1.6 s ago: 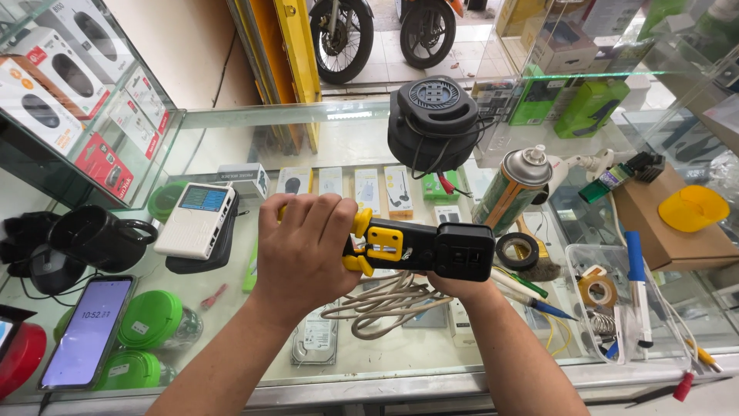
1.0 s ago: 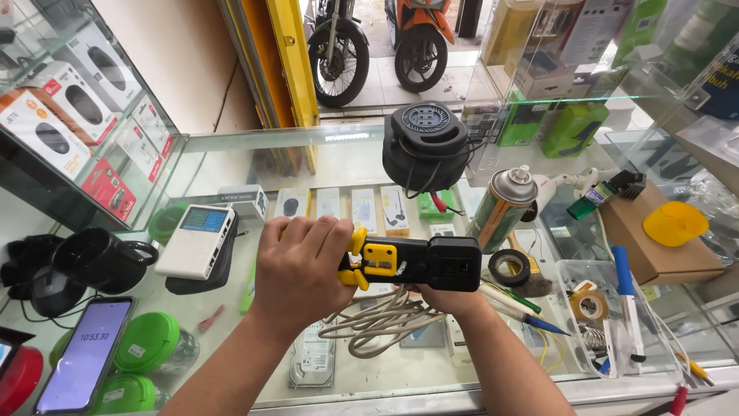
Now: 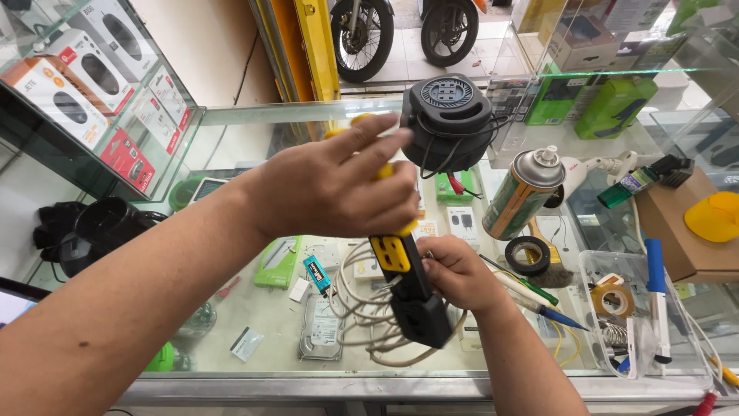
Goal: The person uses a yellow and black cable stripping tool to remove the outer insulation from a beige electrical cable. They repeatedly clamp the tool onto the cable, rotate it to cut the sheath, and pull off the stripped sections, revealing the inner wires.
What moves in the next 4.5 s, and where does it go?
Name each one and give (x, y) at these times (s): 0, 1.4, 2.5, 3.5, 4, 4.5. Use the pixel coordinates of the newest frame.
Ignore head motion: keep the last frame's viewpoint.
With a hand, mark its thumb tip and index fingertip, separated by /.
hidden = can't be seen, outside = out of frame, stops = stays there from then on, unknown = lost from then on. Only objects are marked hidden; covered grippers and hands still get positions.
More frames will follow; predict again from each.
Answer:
coiled beige cable: (381, 303) (403, 314) (401, 274) (411, 280) (418, 301) (393, 312)
left hand: (417, 187)/(397, 189) (390, 197)/(385, 208) (395, 287)/(374, 274) (407, 299)/(365, 277) (374, 279)/(368, 227) (358, 248)/(355, 215)
right hand: (422, 262)/(412, 274) (394, 270)/(392, 287) (412, 231)/(400, 228) (430, 243)/(426, 249) (441, 291)/(436, 245) (416, 239)/(401, 247)

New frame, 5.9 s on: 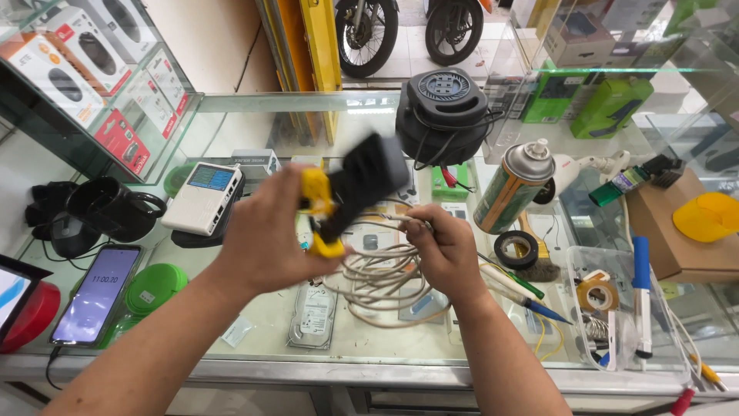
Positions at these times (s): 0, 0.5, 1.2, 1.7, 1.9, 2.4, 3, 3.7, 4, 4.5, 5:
yellow and black cable stripping tool: (335, 202) (280, 174) (298, 177) (297, 176) (298, 178) (290, 179) stops
coiled beige cable: (387, 268) (383, 258) (388, 255) (383, 253) (381, 252) (376, 249) (379, 247) (384, 259) (384, 258) (383, 256) (379, 252)
left hand: (338, 254)/(314, 175) (307, 189)/(257, 179) (322, 190)/(275, 179) (319, 193)/(279, 181) (316, 193)/(278, 181) (356, 229)/(356, 274) (359, 235)/(361, 250) (367, 239)/(365, 229) (373, 226)/(365, 235) (329, 228)/(329, 239) (306, 235)/(308, 233)
right hand: (412, 217)/(399, 225) (411, 219)/(397, 222) (404, 215)/(391, 212) (406, 216)/(392, 208) (399, 221)/(390, 214) (377, 244)/(373, 243) (382, 241)/(368, 248) (392, 231)/(378, 239) (389, 229)/(379, 239) (396, 225)/(388, 235) (389, 239)/(383, 245)

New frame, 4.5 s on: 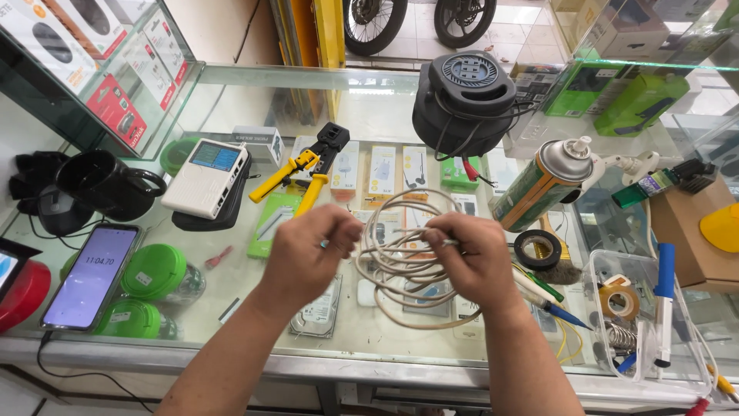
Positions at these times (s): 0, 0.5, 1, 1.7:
left hand: (358, 226)/(355, 236) (329, 230)/(330, 228) (332, 226)/(332, 226) (387, 247)/(385, 245)
right hand: (430, 226)/(420, 235) (424, 242)/(416, 247) (425, 228)/(422, 233) (402, 244)/(404, 246)

